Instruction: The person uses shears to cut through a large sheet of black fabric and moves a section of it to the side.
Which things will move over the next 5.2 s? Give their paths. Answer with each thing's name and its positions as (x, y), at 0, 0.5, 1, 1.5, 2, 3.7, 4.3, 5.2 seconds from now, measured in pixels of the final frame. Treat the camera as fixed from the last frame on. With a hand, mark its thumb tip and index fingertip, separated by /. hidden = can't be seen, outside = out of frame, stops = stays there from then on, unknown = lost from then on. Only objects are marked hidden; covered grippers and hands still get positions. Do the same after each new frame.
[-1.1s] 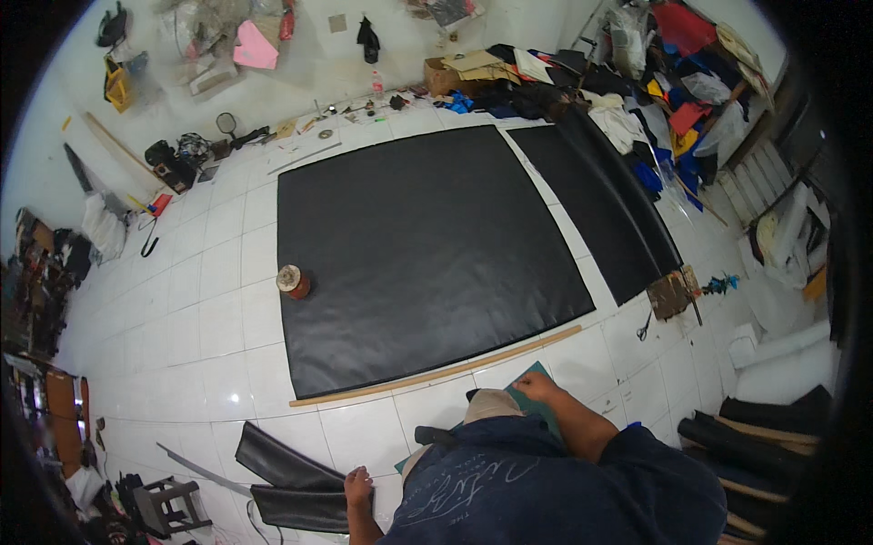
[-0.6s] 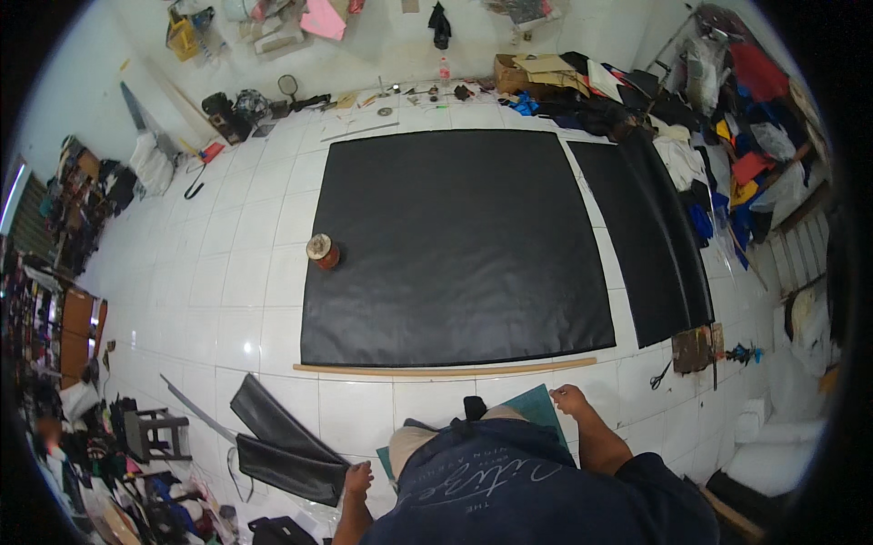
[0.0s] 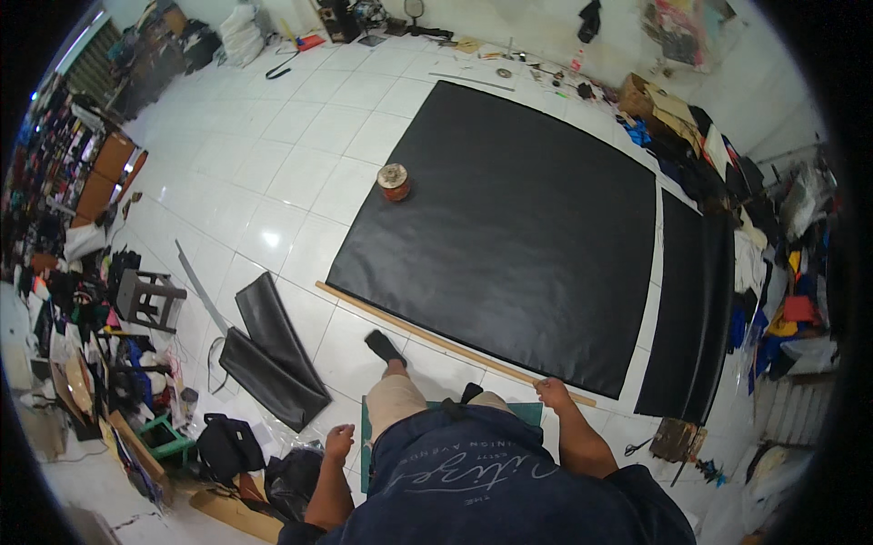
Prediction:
round red tin can: (394, 183) (394, 183) (394, 183) (394, 184) (390, 179) (408, 69) stops
left hand: (353, 426)/(351, 428) (282, 369)/(283, 376) (271, 315)/(273, 324) (254, 232)/(258, 240) (225, 177)/(227, 184) (259, 94)/(259, 100) (318, 46)/(319, 51) (314, 97)/(318, 98)
right hand: (531, 383)/(535, 388) (466, 299)/(471, 309) (417, 223)/(428, 230) (392, 190)/(408, 191) (387, 181)/(402, 183) (365, 104)/(371, 115) (295, 96)/(293, 106) (232, 147)/(232, 149)

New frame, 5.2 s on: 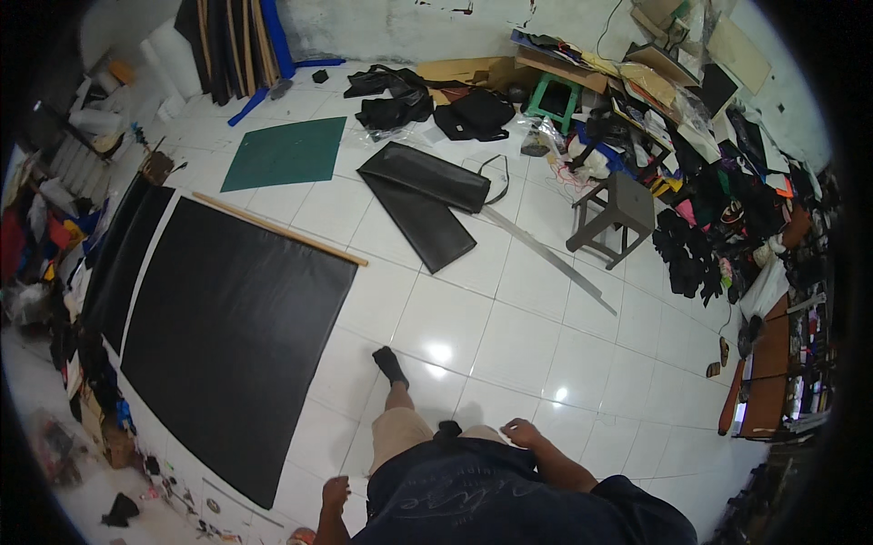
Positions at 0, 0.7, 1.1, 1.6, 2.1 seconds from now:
folded black leather piece: (421, 196) (421, 196) (421, 196) (416, 184) (439, 106)
left hand: (345, 478)/(346, 480) (390, 309)/(388, 309) (460, 309)/(458, 316) (472, 289)/(474, 297) (425, 315)/(419, 317)
right hand: (500, 427)/(508, 428) (449, 291)/(457, 296) (442, 273)/(453, 288) (445, 228)/(445, 234) (439, 64)/(439, 68)

